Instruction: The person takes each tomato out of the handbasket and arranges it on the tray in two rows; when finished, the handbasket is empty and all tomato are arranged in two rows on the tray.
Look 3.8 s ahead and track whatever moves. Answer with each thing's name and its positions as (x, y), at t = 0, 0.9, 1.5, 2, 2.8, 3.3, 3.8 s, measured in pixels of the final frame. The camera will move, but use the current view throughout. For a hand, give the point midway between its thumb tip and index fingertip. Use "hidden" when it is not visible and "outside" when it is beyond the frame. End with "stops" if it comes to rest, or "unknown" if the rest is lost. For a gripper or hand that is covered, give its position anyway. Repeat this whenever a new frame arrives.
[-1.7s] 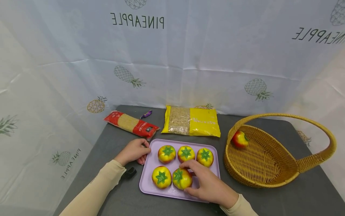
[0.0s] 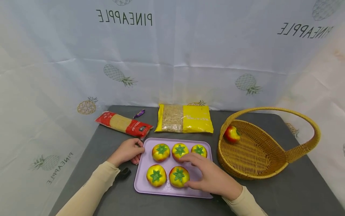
yellow-red tomato with green top: (232, 134) (232, 134) (232, 134) (232, 135) (234, 135) (233, 144) (213, 164)
right hand: (183, 175) (239, 130) (239, 132) (236, 132) (238, 134) (235, 144) (212, 169)

